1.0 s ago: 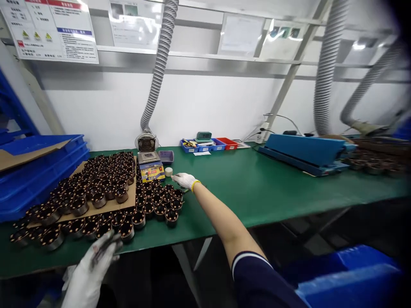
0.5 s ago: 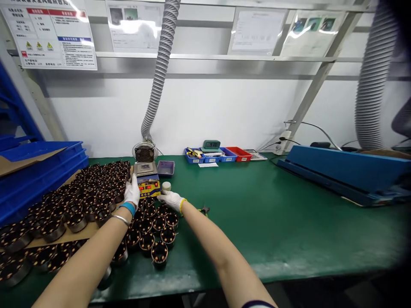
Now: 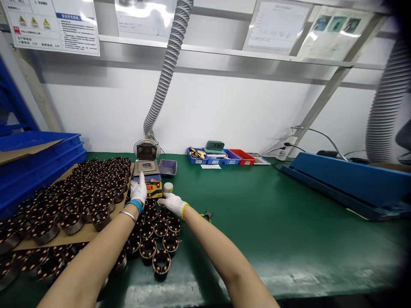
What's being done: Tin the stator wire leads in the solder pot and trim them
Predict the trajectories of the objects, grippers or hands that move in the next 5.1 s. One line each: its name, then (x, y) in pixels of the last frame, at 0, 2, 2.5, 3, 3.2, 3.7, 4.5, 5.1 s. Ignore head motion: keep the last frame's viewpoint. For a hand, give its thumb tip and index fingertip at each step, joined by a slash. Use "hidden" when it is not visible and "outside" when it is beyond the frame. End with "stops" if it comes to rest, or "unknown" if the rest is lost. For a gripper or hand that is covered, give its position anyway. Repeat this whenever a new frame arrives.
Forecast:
copper-wound stator: (161, 264) (163, 266) (60, 307) (117, 284) (157, 262) (177, 238) (171, 237) (169, 223)
left hand: (146, 178)/(139, 176) (107, 303)/(99, 272) outside/(79, 285) (115, 280)/(124, 249) (144, 268)/(153, 246) unknown
right hand: (158, 202)/(156, 198) (156, 275)/(155, 271) outside/(74, 262) (114, 301)/(127, 248) (159, 279)/(166, 239) (180, 252)/(186, 223) (167, 252)/(177, 223) (165, 233)/(176, 208)

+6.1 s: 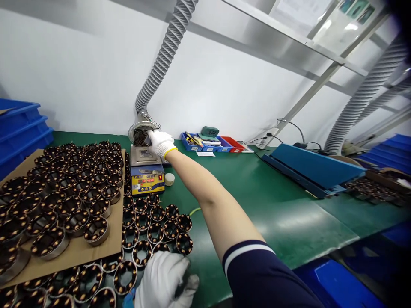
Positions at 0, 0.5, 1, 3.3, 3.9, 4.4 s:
copper-wound stator: (147, 139) (146, 141) (146, 138) (160, 149) (151, 146) (151, 145)
left hand: (190, 278)/(188, 263) (192, 277)/(189, 261) (193, 282)/(190, 264) (199, 258)/(197, 240) (192, 267)/(190, 243) (198, 272)/(190, 243)
right hand: (151, 148)/(150, 135) (148, 150)/(147, 138) (149, 147)/(147, 134) (160, 150)/(162, 143) (149, 151)/(151, 143) (149, 151)/(152, 142)

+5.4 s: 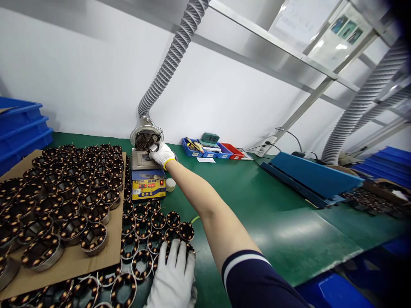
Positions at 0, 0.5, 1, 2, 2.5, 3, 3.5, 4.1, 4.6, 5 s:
copper-wound stator: (153, 149) (190, 161) (200, 182) (219, 220) stops
copper-wound stator: (188, 251) (188, 251) (188, 251) (188, 250) (214, 294) (213, 261) (205, 253) (204, 250) (198, 244) (172, 154)
green-handled cutting pliers: (210, 219) (210, 219) (200, 211) (183, 198) stops
left hand: (199, 282)/(191, 253) (195, 278)/(193, 251) (195, 279)/(197, 252) (195, 267)/(192, 257) (227, 304)/(223, 264) (211, 294)/(209, 307) (194, 266)/(187, 274) (177, 258)/(168, 267) (195, 261)/(180, 262) outside/(213, 282)
right hand: (151, 153)/(154, 145) (193, 162)/(191, 158) unknown

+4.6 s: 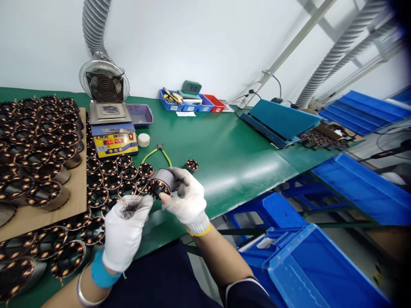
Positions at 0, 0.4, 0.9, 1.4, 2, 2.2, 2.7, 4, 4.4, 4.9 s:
copper-wound stator: (161, 184) (132, 100) (110, 95) (110, 95) (117, 148) (119, 179) (126, 173) (112, 100) (113, 98) (132, 103)
left hand: (151, 197)/(142, 201) (172, 226)/(170, 209) (166, 215)/(165, 199) (171, 215)/(165, 199) (137, 201)/(113, 181) (134, 202)/(109, 185) (140, 195)/(116, 180) (142, 196)/(128, 181) (142, 195)/(133, 181) (140, 195)/(132, 179)
right hand: (158, 195)/(169, 170) (124, 106)/(134, 93) (107, 105)/(111, 91) (107, 106)/(110, 93) (109, 147)/(123, 130) (109, 181)/(121, 159) (122, 167)/(125, 154) (109, 106)/(111, 95) (110, 104)/(112, 93) (131, 101)/(134, 95)

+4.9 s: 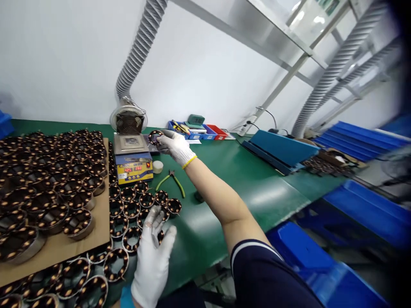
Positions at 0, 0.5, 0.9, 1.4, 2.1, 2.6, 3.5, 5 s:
copper-wound stator: (156, 138) (225, 203) (217, 200) (217, 200) (217, 200) (217, 200) (217, 200) hidden
copper-wound stator: (173, 207) (173, 207) (177, 209) (188, 228) (162, 224) (175, 203) (172, 203) (127, 128)
left hand: (167, 225)/(155, 207) (182, 228)/(176, 209) (179, 216)/(179, 212) (195, 232)/(191, 210) (168, 231)/(157, 206) unknown
right hand: (156, 137)/(158, 132) (226, 198)/(221, 202) (213, 218)/(206, 212) (195, 229)/(183, 208) (167, 239)/(166, 206) (179, 213)/(178, 188) (174, 211)/(174, 188) (129, 136)/(129, 121)

